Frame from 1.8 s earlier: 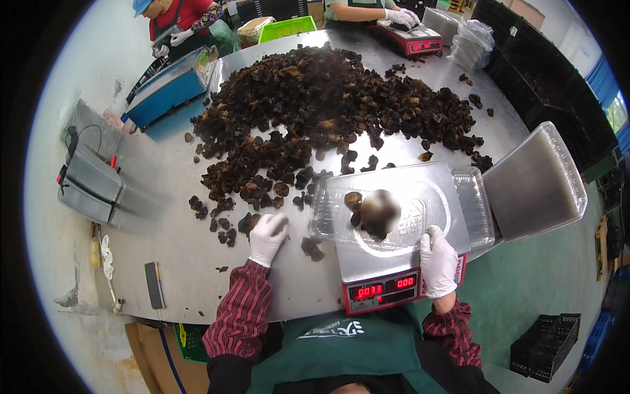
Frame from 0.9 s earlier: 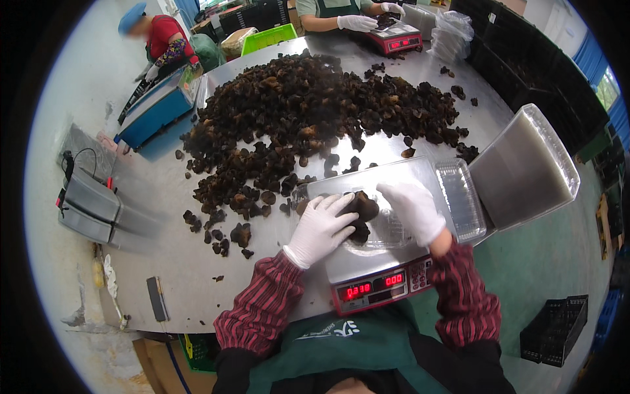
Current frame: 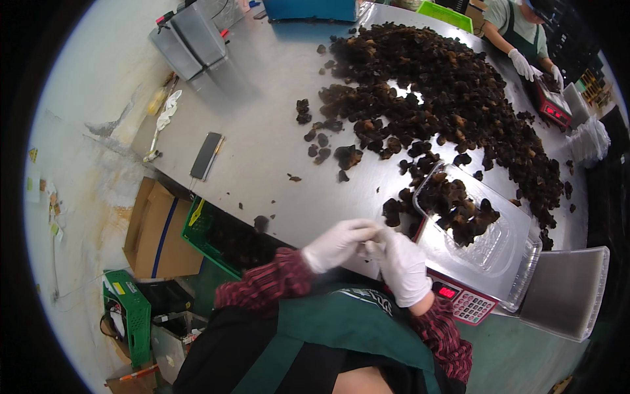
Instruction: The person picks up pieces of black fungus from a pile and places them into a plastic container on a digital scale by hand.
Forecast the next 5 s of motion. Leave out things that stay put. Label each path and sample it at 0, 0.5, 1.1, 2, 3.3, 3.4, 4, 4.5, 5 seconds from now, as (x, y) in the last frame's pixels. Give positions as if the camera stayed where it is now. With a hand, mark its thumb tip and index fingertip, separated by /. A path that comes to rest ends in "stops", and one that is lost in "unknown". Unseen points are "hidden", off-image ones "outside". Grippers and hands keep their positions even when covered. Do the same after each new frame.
small handful of black fungus: hidden hidden hidden (387, 220) (379, 222) (378, 219) (366, 221) (375, 235) (492, 244)
left hand: (372, 229)/(381, 231) (275, 175)/(278, 162) (372, 194)/(383, 184) (345, 222)/(355, 202) (331, 198)/(336, 178) (325, 187)/(329, 171) (291, 200)/(293, 181) (346, 184)/(350, 170) (407, 181)/(416, 176)
right hand: (374, 244)/(380, 236) (377, 224)/(398, 212) (489, 261)/(491, 253) (516, 288)/(515, 291) (381, 223)/(383, 225) (378, 222)/(381, 224) (372, 224)/(373, 224) (383, 237)/(383, 239) (490, 243)/(500, 233)

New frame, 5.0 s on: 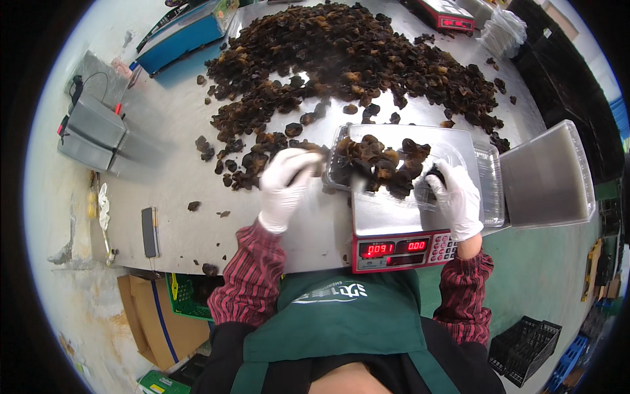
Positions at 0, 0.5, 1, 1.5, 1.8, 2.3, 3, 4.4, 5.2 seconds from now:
large piece of black fungus: hidden (303, 151) (272, 180) (238, 183) (248, 188) (249, 255) hidden hidden hidden
left hand: (312, 166)/(316, 157) (431, 200)/(444, 169) (270, 194)/(268, 186) (232, 193)/(224, 182) (234, 188)/(245, 174) (243, 247)/(247, 243) (258, 200)/(256, 194) (396, 164)/(404, 150) (252, 149)/(252, 147)
right hand: (432, 177)/(439, 162) (449, 179)/(451, 170) (465, 186)/(465, 178) (471, 188)/(470, 181) (467, 192)/(467, 183) (439, 204)/(441, 192) (471, 198)/(472, 189) (464, 197)/(466, 189) (463, 195)/(465, 188)

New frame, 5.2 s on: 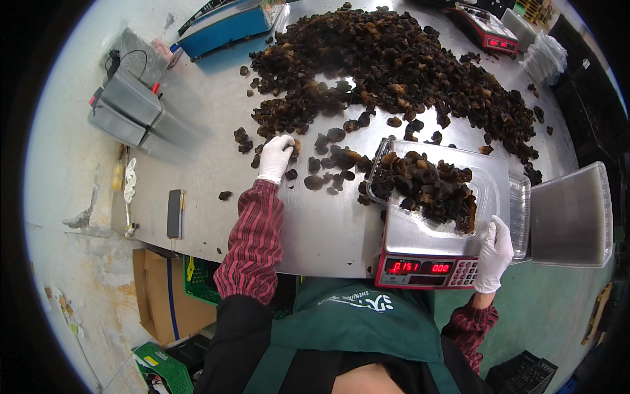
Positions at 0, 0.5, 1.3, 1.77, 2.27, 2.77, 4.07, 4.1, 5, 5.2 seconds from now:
clear plastic tray: (425, 185) (425, 185) (443, 191) (437, 192) (423, 185) (423, 185) (294, 194) (278, 189) (219, 88) (219, 88)
left hand: (291, 148)/(291, 145) (343, 154)/(350, 143) (419, 169)/(427, 144) (402, 185)/(416, 163) (307, 203)/(309, 196) (299, 184)/(298, 181) (264, 195)/(262, 198) (247, 193)/(247, 196) (320, 78)/(324, 68) (418, 109)/(422, 93)
right hand: (492, 225)/(495, 217) (495, 228)/(498, 219) (482, 189)/(493, 179) (478, 203)/(485, 186) (506, 229)/(501, 237) (505, 232)/(502, 238) (383, 224)/(373, 230) (381, 223)/(371, 229) (514, 236)/(515, 241) (509, 233)/(511, 241)

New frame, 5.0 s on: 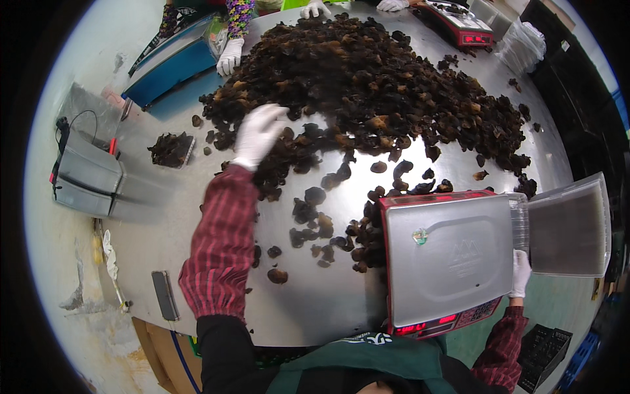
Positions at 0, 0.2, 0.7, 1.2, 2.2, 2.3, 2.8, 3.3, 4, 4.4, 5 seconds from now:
left hand: (282, 124)/(284, 110) (401, 142)/(404, 120) (352, 183)/(359, 173) (351, 169)/(356, 163) (357, 252)/(361, 226) (353, 251)/(359, 229) (333, 192)/(333, 182) (355, 196)/(363, 188) (310, 176)/(328, 165) (338, 139)/(345, 137) (341, 131)/(342, 133)

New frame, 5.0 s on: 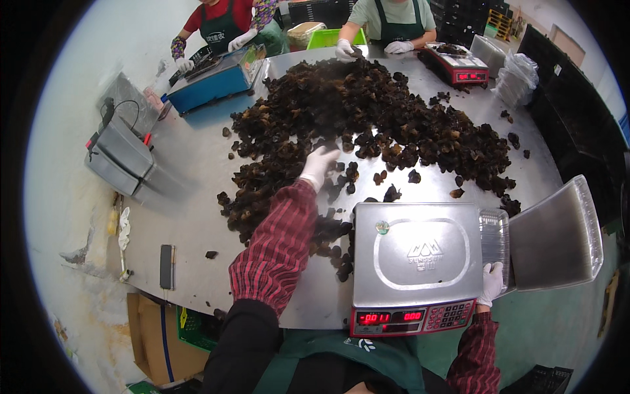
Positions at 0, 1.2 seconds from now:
left hand: (336, 152)/(338, 153) (299, 261)/(299, 247)

